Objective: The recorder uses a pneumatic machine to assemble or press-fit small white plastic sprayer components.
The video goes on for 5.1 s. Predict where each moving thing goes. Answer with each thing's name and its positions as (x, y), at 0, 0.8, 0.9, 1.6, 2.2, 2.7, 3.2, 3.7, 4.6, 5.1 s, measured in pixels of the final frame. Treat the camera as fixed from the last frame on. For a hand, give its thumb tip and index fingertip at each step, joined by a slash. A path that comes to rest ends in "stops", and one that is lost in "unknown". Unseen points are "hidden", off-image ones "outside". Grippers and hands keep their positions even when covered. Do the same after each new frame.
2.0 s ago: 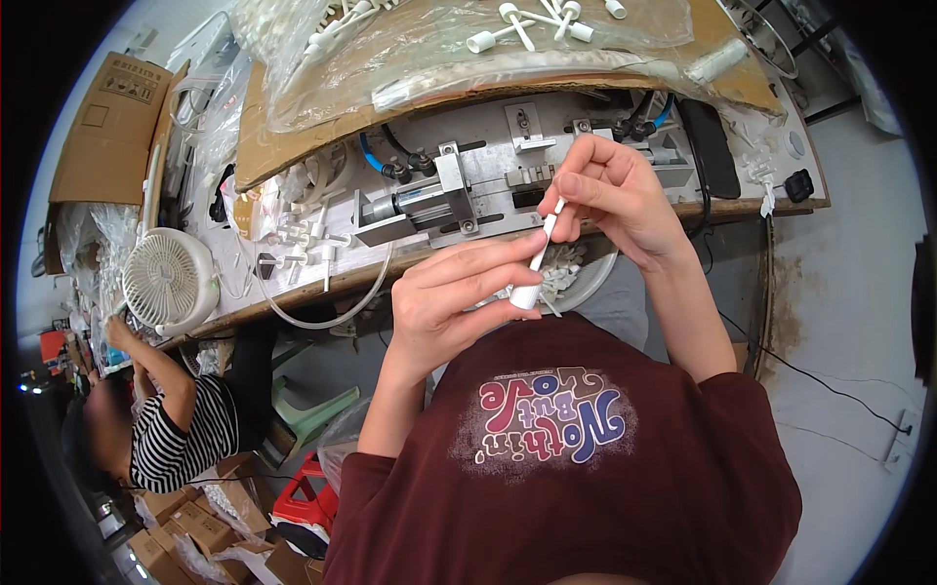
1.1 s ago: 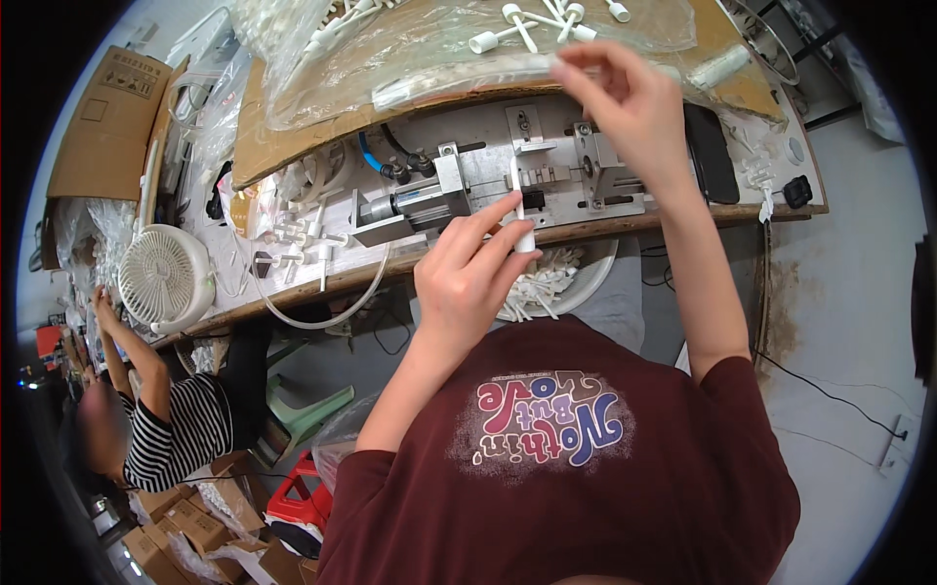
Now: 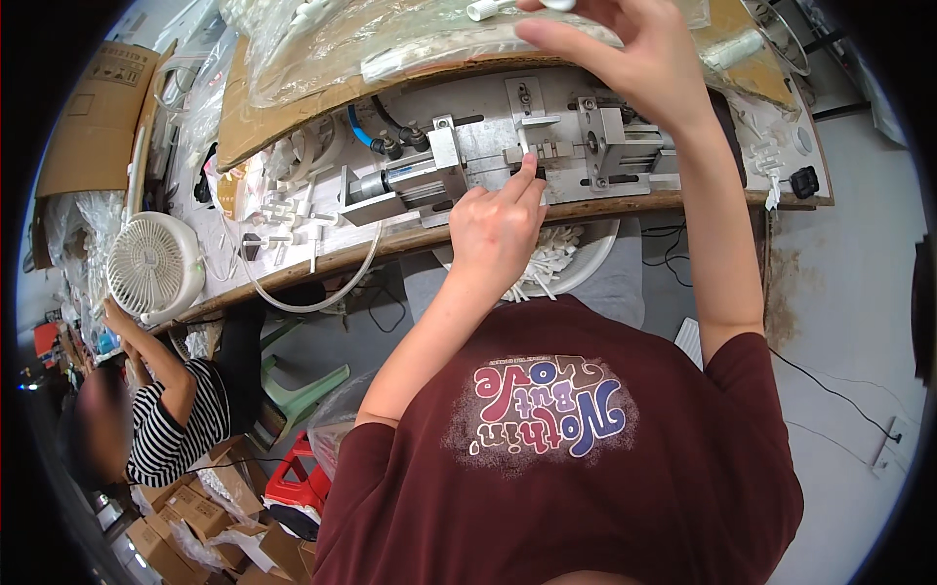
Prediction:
white plastic sprayer stem: (556, 4) (529, 179) (528, 179) (528, 166) hidden hidden hidden hidden hidden hidden
white plastic sprayer stem: hidden hidden hidden hidden hidden hidden (533, 156) (554, 220) (528, 157) (532, 188)
white plastic sprayer stem: hidden hidden hidden hidden hidden outside (608, 132) (624, 160) (614, 193) (566, 202)
white plastic sprayer stem: hidden hidden hidden hidden hidden outside (600, 118) (620, 144) (638, 184) (589, 182)
left hand: (540, 209)/(540, 187) (538, 277)/(534, 245) (538, 278)/(533, 244) (537, 277)/(531, 252) (536, 285)/(536, 267) (540, 278)/(543, 262) (511, 215)/(500, 148) (542, 263)/(547, 223) (539, 211)/(536, 186) (565, 247)/(563, 218)
right hand: (544, 21)/outside (543, 220)/(541, 201) (543, 218)/(542, 201) (535, 201)/(539, 183) outside outside (575, 140)/(566, 143) (594, 153)/(583, 153) (607, 174)/(608, 205) (582, 179)/(568, 213)

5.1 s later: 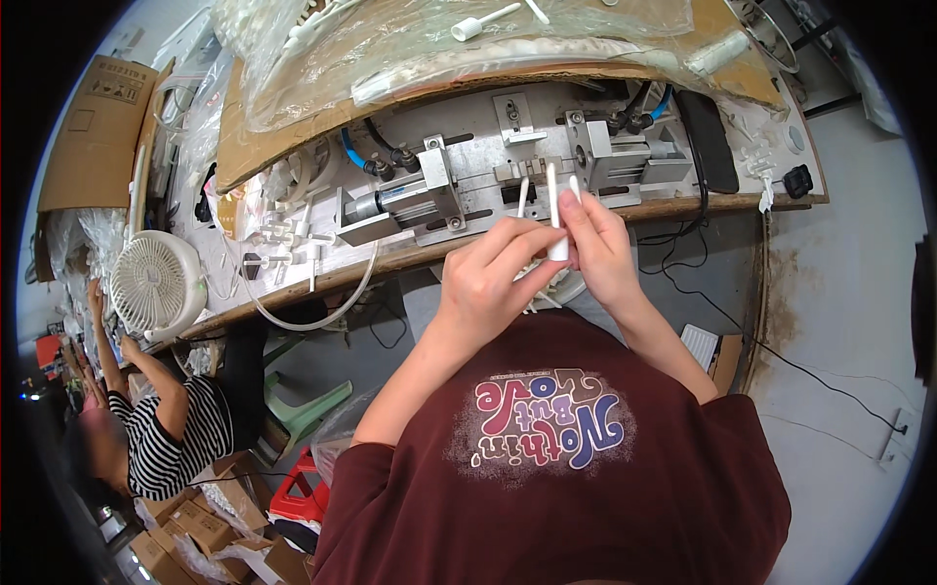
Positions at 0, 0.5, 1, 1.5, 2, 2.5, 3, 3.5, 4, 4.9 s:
white plastic sprayer stem: (555, 216) (517, 177) (518, 178) hidden hidden hidden hidden hidden hidden hidden
white plastic sprayer stem: (577, 196) (599, 214) (591, 222) (518, 195) (518, 178) (517, 175) hidden hidden hidden hidden
white plastic sprayer stem: (482, 22) (482, 22) (482, 22) (482, 22) (490, 36) (571, 148) (519, 187) (517, 177) hidden hidden
left hand: (556, 261)/(552, 233) (528, 223)/(527, 202) (535, 240)/(535, 210) (524, 237)/(521, 211) (527, 223)/(528, 201) (529, 225)/(530, 203) (542, 328)/(531, 297) (549, 319)/(537, 296) (541, 312)/(526, 297) (541, 312)/(527, 297)
right hand: (570, 193)/(558, 227) (601, 193)/(579, 213) (591, 203)/(587, 201) (518, 86)/(533, 70) (461, 58)/(476, 34) (548, 192)/(561, 165) (534, 227)/(528, 209) (524, 219)/(524, 205) outside (511, 22)/(477, 13)

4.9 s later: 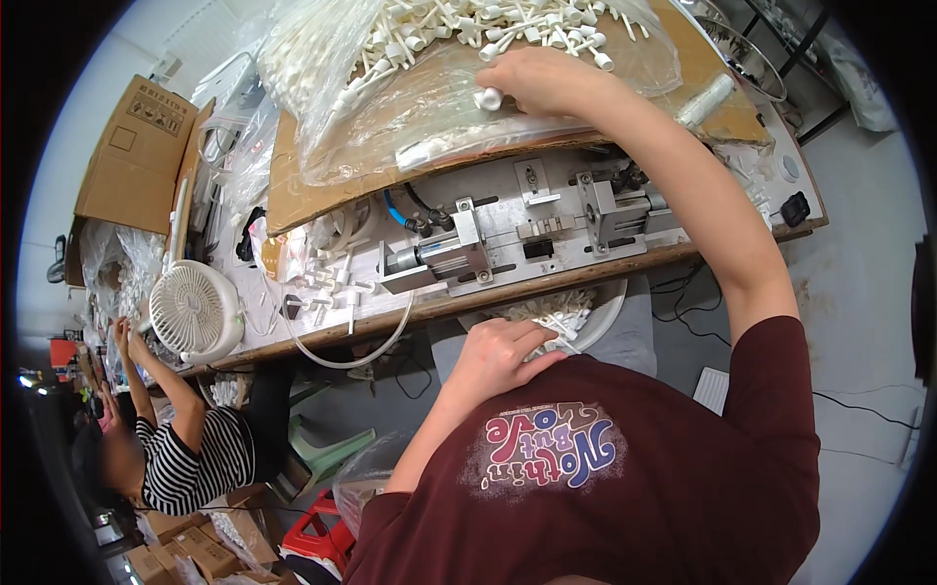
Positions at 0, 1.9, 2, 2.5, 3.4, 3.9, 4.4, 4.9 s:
white plastic sprayer stem: (490, 98) (584, 257) (583, 263) (537, 246) (539, 249) hidden hidden hidden
white plastic sprayer stem: hidden (589, 223) (582, 225) (598, 229) (560, 240) (536, 237) (537, 243) hidden
left hand: (559, 354)/(546, 341) (568, 300)/(565, 271) (576, 306)/(573, 276) (540, 281)/(542, 262) (546, 289)/(545, 268) (564, 356)/(562, 325) (556, 349)/(560, 322) (548, 355)/(552, 335)
right hand: (525, 93)/(496, 84) (593, 259)/(577, 234) (590, 263)/(574, 237) (590, 254)/(586, 220) (569, 278)/(568, 255) (554, 275)/(548, 263) (546, 254)/(544, 228) (592, 49)/(546, 26)

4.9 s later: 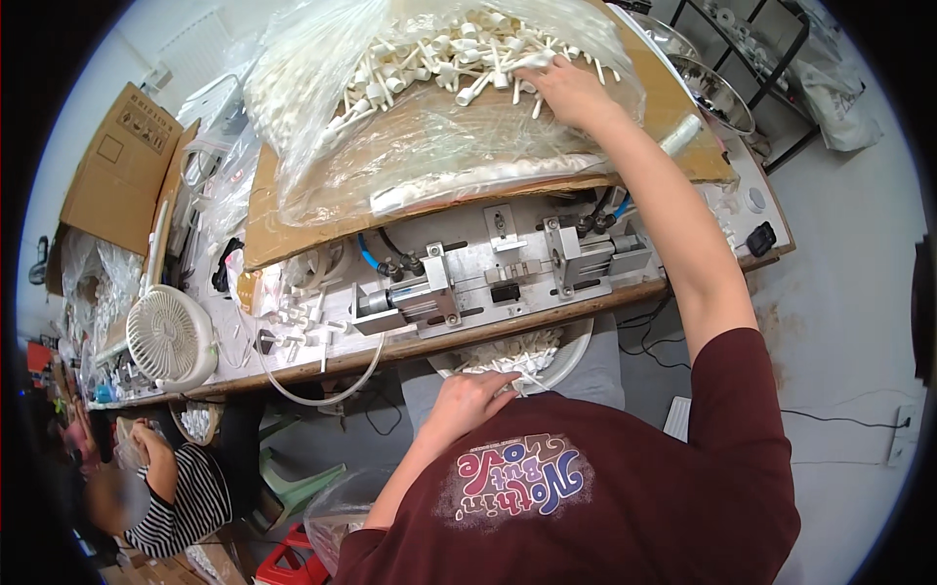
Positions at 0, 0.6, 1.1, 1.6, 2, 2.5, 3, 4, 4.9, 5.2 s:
bunch of white plastic sprayer stems: (524, 76) (462, 119) (459, 137) (464, 134) (476, 131) stops
white plastic sprayer stem: hidden hidden hidden hidden hidden hidden hidden (497, 301) (500, 276) (499, 279)
white plastic sprayer stem: hidden hidden hidden hidden hidden hidden (546, 178) (542, 250) (553, 274) (569, 309)
white plastic sprayer stem: hidden hidden hidden hidden hidden hidden (571, 153) (593, 280) (627, 292) (619, 299)
left hand: (514, 396)/(517, 376) (515, 394)/(516, 384) (513, 394)/(513, 381) (512, 392)/(514, 381) (513, 390)/(515, 377) (521, 382)/(521, 363) (522, 306)/(506, 274) (506, 335)/(507, 313) (510, 323)/(511, 302) (507, 323)/(509, 301)
right hand: (558, 94)/(514, 71) (488, 153)/(444, 126) (499, 140)/(457, 112) (491, 132)/(489, 118) (512, 130)/(507, 116) (552, 77)/(547, 76) (554, 159)/(548, 153) (569, 273)/(567, 270) (596, 274)/(588, 270) (603, 274)/(590, 285)

